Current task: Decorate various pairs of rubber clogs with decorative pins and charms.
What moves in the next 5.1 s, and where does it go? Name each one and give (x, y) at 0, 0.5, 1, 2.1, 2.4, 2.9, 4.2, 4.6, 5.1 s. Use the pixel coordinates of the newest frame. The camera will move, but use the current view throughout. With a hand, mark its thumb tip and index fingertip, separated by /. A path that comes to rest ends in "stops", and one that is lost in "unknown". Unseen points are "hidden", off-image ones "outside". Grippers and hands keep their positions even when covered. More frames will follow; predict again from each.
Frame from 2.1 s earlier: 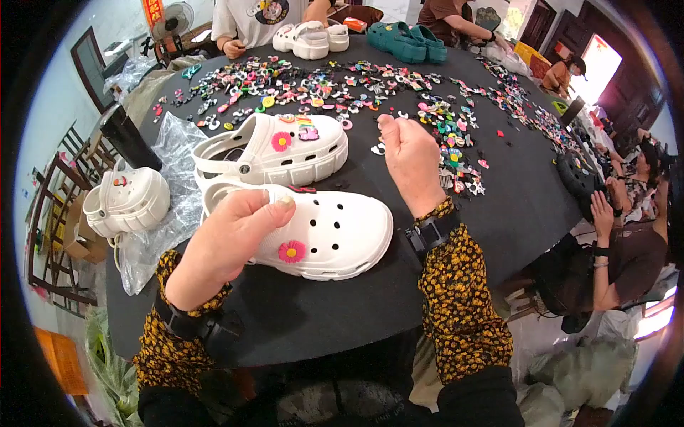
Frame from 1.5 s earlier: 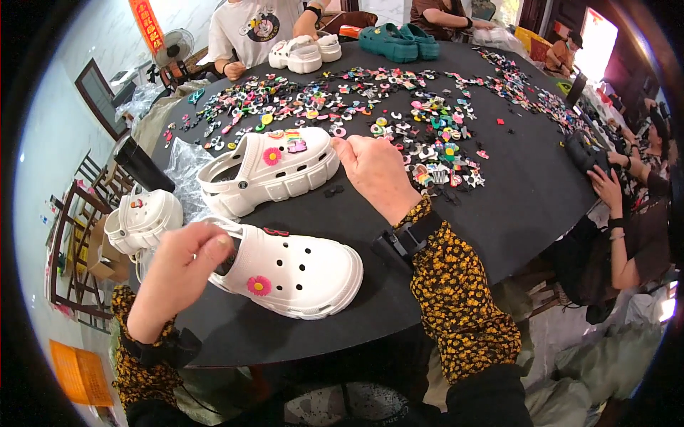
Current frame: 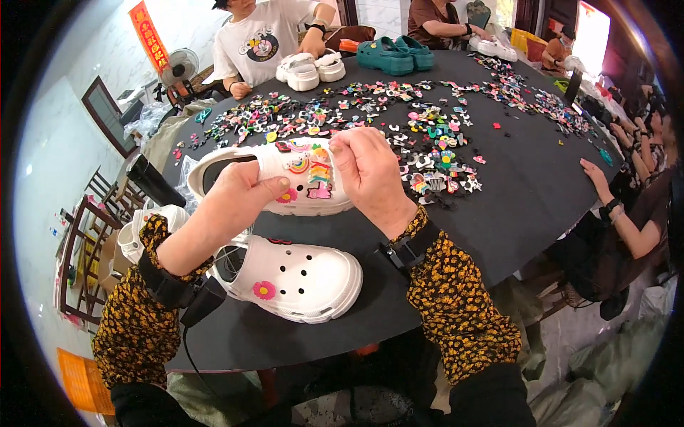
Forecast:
white clog with pink flower: (280, 178) (287, 203) (288, 210) (292, 213) (289, 214) (288, 211) (290, 204) (290, 203) (307, 203)
left hand: (285, 187)/(291, 181) (302, 214)/(301, 218) (302, 224)/(306, 223) (301, 205)/(311, 206) (298, 201)/(304, 205) (296, 204)/(306, 205) (288, 200)/(300, 190) (287, 193)/(299, 194) (304, 221)/(309, 216)
right hand: (335, 146)/(340, 143) (299, 184)/(315, 182) (291, 184)/(315, 188) (303, 178)/(324, 182) (297, 188)/(316, 190) (289, 200)/(316, 203) (285, 206)/(310, 208) (284, 212)/(312, 213) (360, 123)/(375, 141)

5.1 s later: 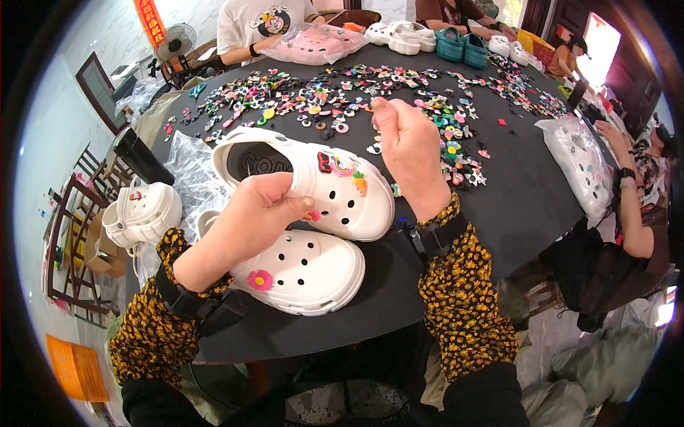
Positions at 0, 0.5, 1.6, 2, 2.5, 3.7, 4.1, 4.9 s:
white clog with pink flower: (307, 184) (302, 180) (299, 192) (301, 192) (301, 194) (271, 168) stops
left hand: (304, 204)/(309, 198) (310, 212)/(303, 208) (300, 200)/(304, 202) (300, 202)/(304, 202) (303, 190)/(308, 195) (256, 147)/(260, 151) (257, 196)/(263, 170) (255, 186)/(251, 150)
right hand: (374, 102)/(386, 124) (318, 140)/(337, 152) (317, 146)/(338, 154) (316, 149)/(341, 157) (334, 131)/(358, 144) (415, 107)/(409, 134) (391, 112)/(390, 140) (363, 147)/(367, 151)

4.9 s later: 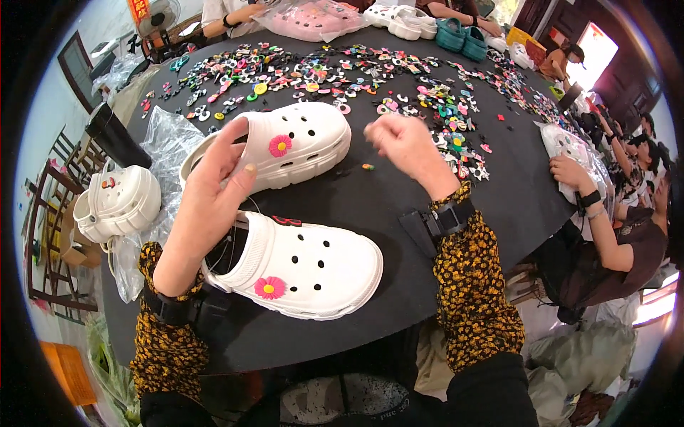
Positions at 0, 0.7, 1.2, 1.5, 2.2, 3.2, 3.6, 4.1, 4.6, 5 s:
white clog with pink flower: (273, 146) (273, 146) (273, 146) (273, 146) (271, 162) (275, 159) (274, 159) (274, 161) (274, 161) (278, 157)
pink sunglasses charm: hidden hidden (354, 147) (357, 139) (327, 141) (317, 142) (309, 145) (306, 148) (309, 132) (309, 132)
left hand: (254, 170)/(249, 127) (257, 175)/(262, 164) (258, 178)/(262, 166) (254, 175)/(258, 166) (274, 176)/(261, 179) (283, 168)/(270, 176) (286, 168)/(270, 181) (287, 167)/(268, 183) (283, 169)/(267, 180) (270, 166)/(263, 156)
right hand: (371, 131)/(373, 135) (357, 171)/(357, 162) (361, 136)/(355, 137) (364, 131)/(358, 131) (342, 130)/(336, 122) (349, 148)/(345, 138) (342, 151)/(336, 143) (341, 163)/(330, 147) (358, 159)/(349, 149) (422, 111)/(411, 106)

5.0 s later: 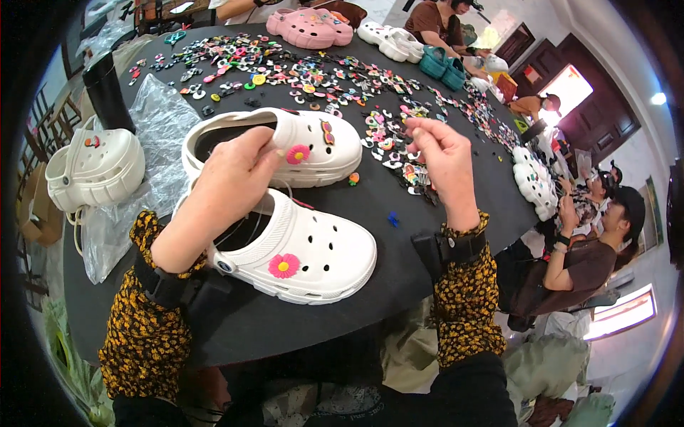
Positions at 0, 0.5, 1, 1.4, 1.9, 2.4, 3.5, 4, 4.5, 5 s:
left hand: (275, 154)/(267, 144) (255, 154)/(263, 112) (259, 151)/(265, 111) (260, 154)/(267, 111) (260, 150)/(267, 108) (266, 145)/(269, 109) (256, 147)/(262, 110) (251, 146)/(257, 111) (246, 148)/(253, 111) (246, 144)/(252, 110)
right hand: (418, 130)/(408, 123) (404, 175)/(401, 173) (405, 179)/(407, 172) (360, 192)/(359, 182) (441, 160)/(439, 151) (419, 181)/(416, 179) (454, 141)/(445, 141) (449, 151)/(441, 151) (444, 153)/(435, 153) (444, 155)/(434, 154)

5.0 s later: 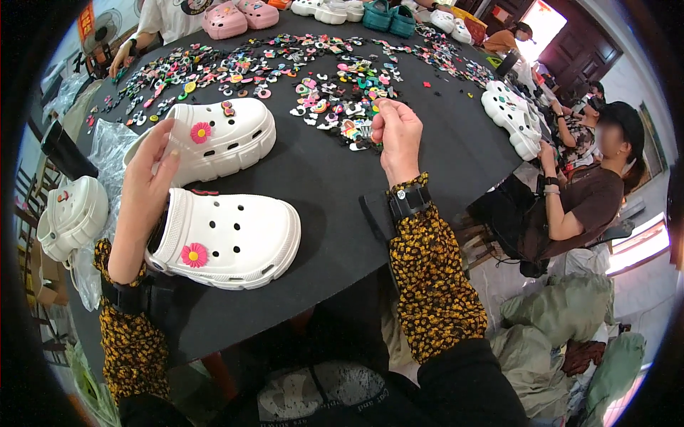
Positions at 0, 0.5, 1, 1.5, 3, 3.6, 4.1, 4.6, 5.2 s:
rainbow striped flag charm: hidden hidden hidden hidden hidden (345, 110) (339, 108) (319, 114) hidden
left hand: (170, 153)/(170, 121) (174, 154)/(175, 120) (174, 155)/(173, 120) (174, 155)/(173, 121) (180, 156)/(180, 141) (181, 160)/(180, 154) stops
right hand: (383, 101)/(373, 102) (386, 103)/(378, 105) (385, 102)/(376, 104) (383, 104)/(376, 105) (339, 117)/(339, 111) (346, 114)/(345, 108) (345, 111)/(339, 103) (328, 115)/(318, 104) (363, 93)/(370, 80)

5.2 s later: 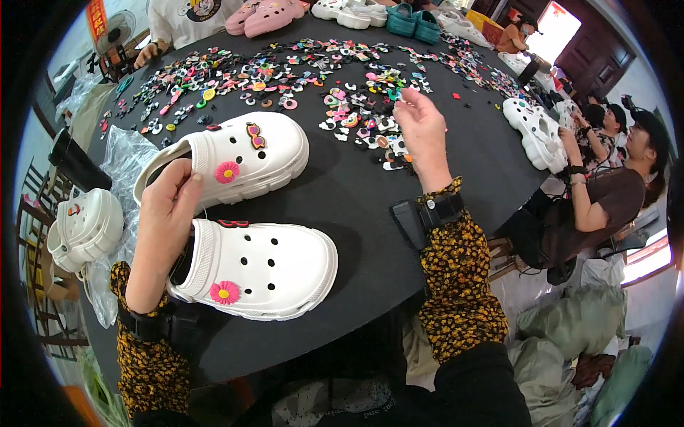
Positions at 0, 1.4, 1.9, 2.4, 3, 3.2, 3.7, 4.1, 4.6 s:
white clog with pink flower: (226, 161) (227, 160) (224, 161) (219, 165) (207, 172) (204, 172) (184, 187) stops
white clog with pink flower: (252, 268) (252, 268) (252, 268) (252, 268) (252, 268) (252, 268) (252, 268) (237, 262) (242, 260)
small blue charm: hidden hidden (375, 120) (369, 119) (286, 247) (289, 246) (286, 250) (276, 252) (277, 257)
left hand: (195, 180)/(195, 172) (192, 177)/(193, 170) (196, 178)/(196, 171) (197, 180)/(194, 174) (209, 169)/(205, 160) (205, 165)/(201, 148) (177, 167)/(174, 155) (203, 224)/(202, 236) (228, 260)/(227, 251)
right hand: (395, 106)/(401, 92) (373, 134)/(369, 130) (376, 124)/(378, 115) (375, 123)/(370, 116) (295, 252)/(293, 242) (292, 254)/(295, 246) (304, 254)/(299, 248) (297, 259)/(291, 252) (304, 269)/(285, 257)

